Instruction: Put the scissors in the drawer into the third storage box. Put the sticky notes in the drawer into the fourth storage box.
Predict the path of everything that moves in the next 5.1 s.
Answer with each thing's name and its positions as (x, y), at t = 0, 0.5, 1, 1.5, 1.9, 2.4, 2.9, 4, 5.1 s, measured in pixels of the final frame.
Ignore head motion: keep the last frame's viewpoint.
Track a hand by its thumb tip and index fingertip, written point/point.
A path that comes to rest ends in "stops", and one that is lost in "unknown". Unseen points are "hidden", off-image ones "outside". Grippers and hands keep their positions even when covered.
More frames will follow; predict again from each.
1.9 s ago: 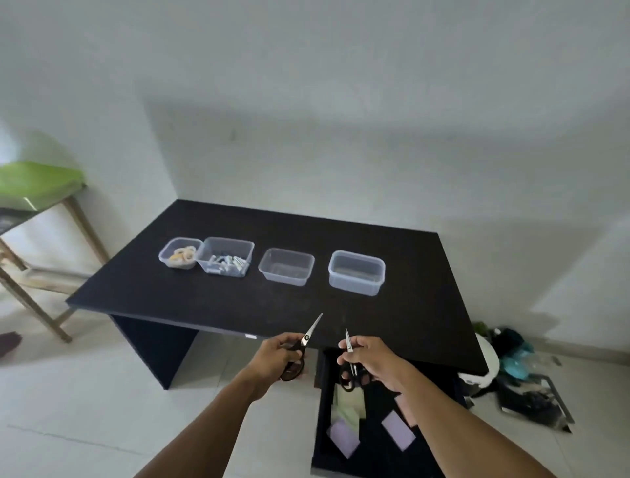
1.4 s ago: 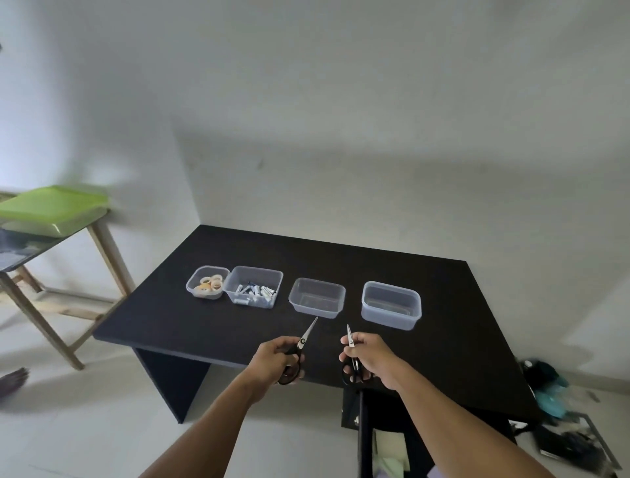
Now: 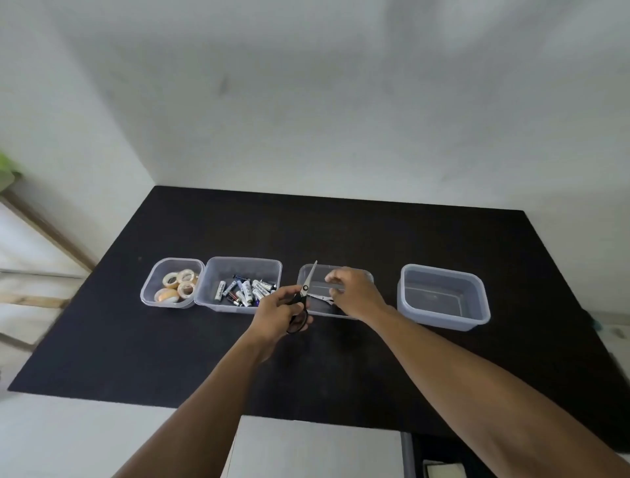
black-handled scissors: (325, 300) (341, 302) stops
black-handled scissors: (302, 297) (304, 313) (309, 309) (327, 287) (333, 297) stops
left hand: (300, 309)/(307, 294) (300, 328)/(309, 312) (305, 322)/(312, 307) (320, 299)/(328, 289) (322, 300)/(335, 295) (334, 289)/(337, 277) (331, 303)/(337, 297) outside outside/(453, 456)
right hand: (335, 289)/(328, 282) (341, 356)/(344, 344) (334, 358)/(359, 328) (335, 357)/(359, 328) (333, 356)/(358, 327) (334, 355)/(359, 328) (341, 358)/(358, 328) outside outside

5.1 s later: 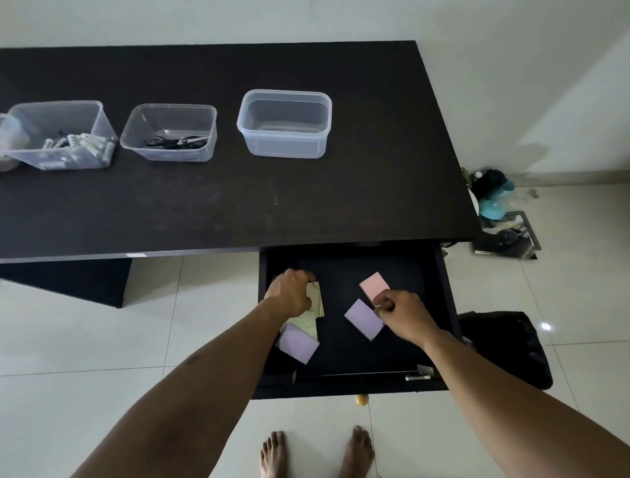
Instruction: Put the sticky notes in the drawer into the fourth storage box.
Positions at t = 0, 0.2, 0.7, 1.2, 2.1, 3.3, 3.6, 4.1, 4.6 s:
yellow sticky note pad: (314, 299) (312, 300) (316, 301) (320, 296) (333, 284) (305, 271) (299, 271) (311, 282) hidden
green sticky note pad: hidden hidden hidden hidden (312, 312) (319, 306) (341, 297) (359, 265) (318, 276)
left hand: (303, 300)/(313, 277) (306, 303)/(310, 278) (317, 300)/(320, 286) (320, 286)/(323, 276) (317, 285)/(319, 258) (293, 275)/(295, 251) (288, 274)/(290, 249) (292, 266)/(305, 251) (305, 281)/(303, 244)
right hand: (380, 310)/(375, 305) (383, 308)/(378, 303) (364, 305)/(362, 301) (326, 303)/(334, 296) (349, 294)/(350, 282) (326, 314)/(327, 289) (343, 301)/(349, 293) (367, 267)/(357, 250) (329, 281)/(330, 252)

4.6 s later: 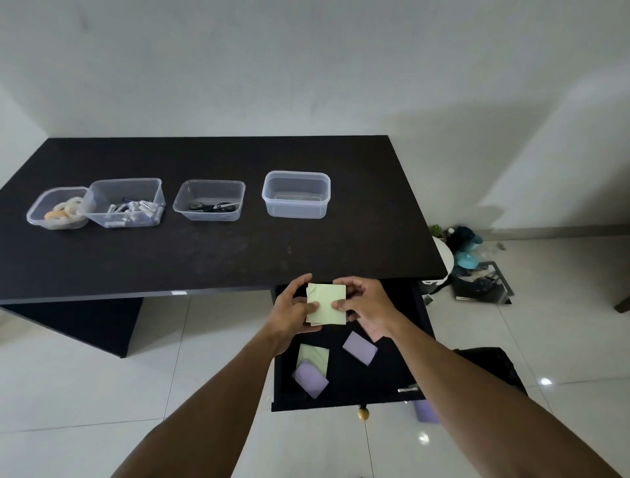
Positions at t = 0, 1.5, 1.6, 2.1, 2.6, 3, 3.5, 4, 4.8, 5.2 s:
green sticky note pad: (326, 304) (303, 314) (301, 313) (312, 310) hidden hidden hidden hidden hidden hidden
green sticky note pad: (314, 358) (323, 349) (331, 346) (348, 294) (329, 316) (328, 309) (323, 320) (321, 321) (323, 320) (320, 333)
pink sticky note pad: (372, 332) (372, 332) (372, 332) (372, 332) (372, 332) (372, 332) (369, 326) (369, 328) (345, 300) (331, 319)
left hand: (316, 307)/(314, 280) (296, 320)/(297, 296) (294, 318)/(296, 294) (304, 314)/(306, 289) (307, 297)/(319, 292) (319, 313)/(320, 286) (313, 323)/(318, 300) (311, 324)/(315, 302) (313, 321)/(318, 300) (306, 317)/(317, 299)
right hand: (334, 307)/(334, 286) (324, 356)/(329, 348) (329, 352)/(335, 345) (350, 288)/(348, 276) (322, 308)/(323, 295) (324, 300)/(328, 288) (375, 325)/(373, 316) (364, 336)/(376, 318) (351, 296)/(347, 285) (334, 312)/(330, 304)

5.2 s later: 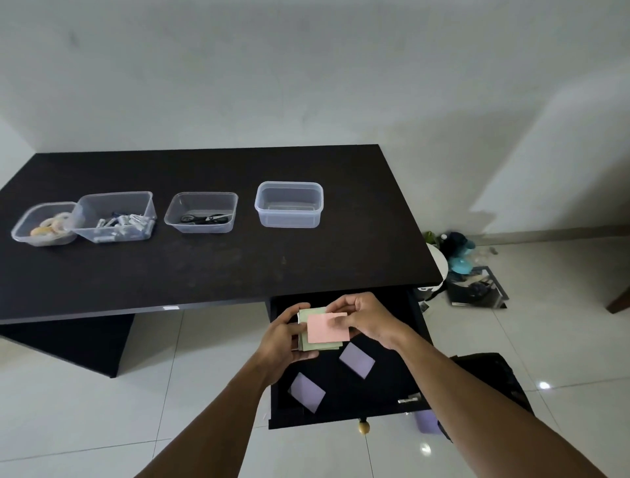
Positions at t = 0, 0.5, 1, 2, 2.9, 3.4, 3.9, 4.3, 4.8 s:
green sticky note pad: (317, 344) (319, 340) (319, 345) (322, 342) (321, 343) (309, 342) (304, 342) (308, 346) (318, 341)
purple sticky note pad: (357, 360) (357, 360) (354, 359) (363, 302) (321, 323) (308, 323) (303, 324) (307, 326) (315, 329)
purple sticky note pad: (307, 391) (307, 391) (307, 391) (307, 391) (307, 391) (307, 391) (297, 392) (343, 341) (324, 312)
left hand: (302, 328)/(313, 309) (312, 331)/(313, 308) (311, 336)/(312, 315) (306, 327)/(315, 312) (312, 327)/(314, 309) (298, 326)/(301, 311) (293, 328)/(296, 313) (297, 330)/(300, 315) (304, 324)/(309, 305)
right hand: (330, 321)/(326, 313) (323, 320)/(323, 309) (357, 362)/(363, 345) (368, 302)/(366, 290) (327, 319)/(324, 307) (320, 390)/(324, 373) (304, 398)/(309, 383) (348, 347)/(348, 335) (329, 308)/(325, 299)

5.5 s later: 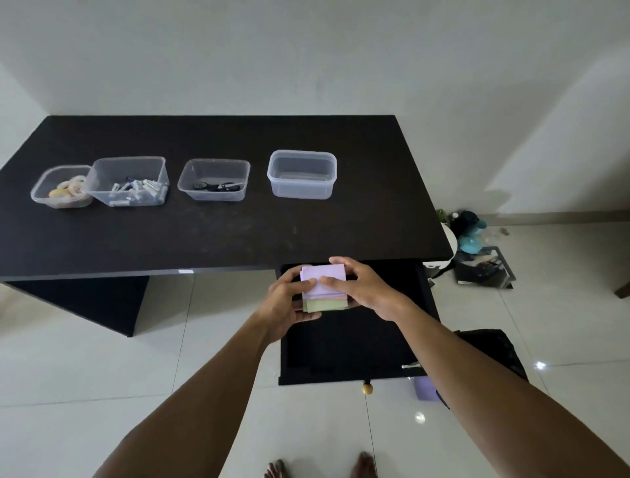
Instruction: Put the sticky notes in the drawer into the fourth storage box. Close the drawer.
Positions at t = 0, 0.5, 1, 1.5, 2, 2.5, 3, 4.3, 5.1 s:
green sticky note pad: (326, 305) (308, 258) (295, 192) (303, 164) (307, 180) (304, 187) stops
pink sticky note pad: (326, 298) (308, 250) (296, 182) (306, 155) (310, 163) (313, 171) (316, 177) stops
purple sticky note pad: (324, 280) (305, 229) (292, 161) (302, 137) (305, 154) (304, 165) stops
left hand: (314, 282)/(317, 272) (296, 232)/(298, 224) (282, 162)/(284, 157) (294, 140)/(295, 137) (299, 153)/(300, 156) (297, 168)/(300, 165) (301, 149)/(296, 152) (320, 231)/(321, 228) (355, 370)/(344, 350)
right hand: (320, 278)/(327, 260) (305, 227)/(310, 216) (292, 156)/(304, 154) (301, 135)/(308, 139) (304, 152)/(313, 158) (298, 167)/(310, 171) (310, 152)/(318, 145) (355, 234)/(361, 228) (412, 359)/(414, 341)

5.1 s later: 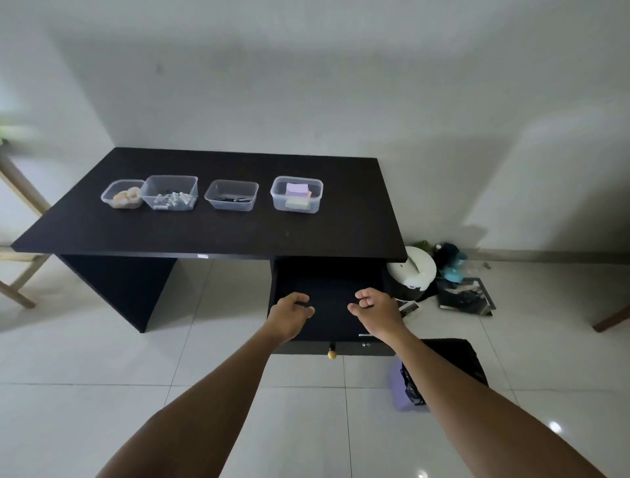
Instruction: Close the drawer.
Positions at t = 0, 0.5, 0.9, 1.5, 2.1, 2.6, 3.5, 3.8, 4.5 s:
black drawer with wooden knob: (330, 306) (330, 306) (332, 308) (333, 302) (333, 293) (332, 286) (331, 280) stops
left hand: (311, 307)/(307, 299) (317, 337)/(312, 313) (316, 343)/(315, 328) (317, 331)/(316, 322) (318, 309)/(317, 301) (319, 292)/(317, 284) (318, 279)/(312, 244) (317, 277)/(313, 243) (318, 272)/(314, 243)
right hand: (351, 304)/(356, 296) (341, 333)/(350, 321) (340, 340)/(349, 340) (342, 329)/(350, 328) (341, 307)/(348, 307) (340, 288)/(346, 289) (337, 277)/(346, 252) (337, 276)/(345, 255) (338, 270)/(345, 253)

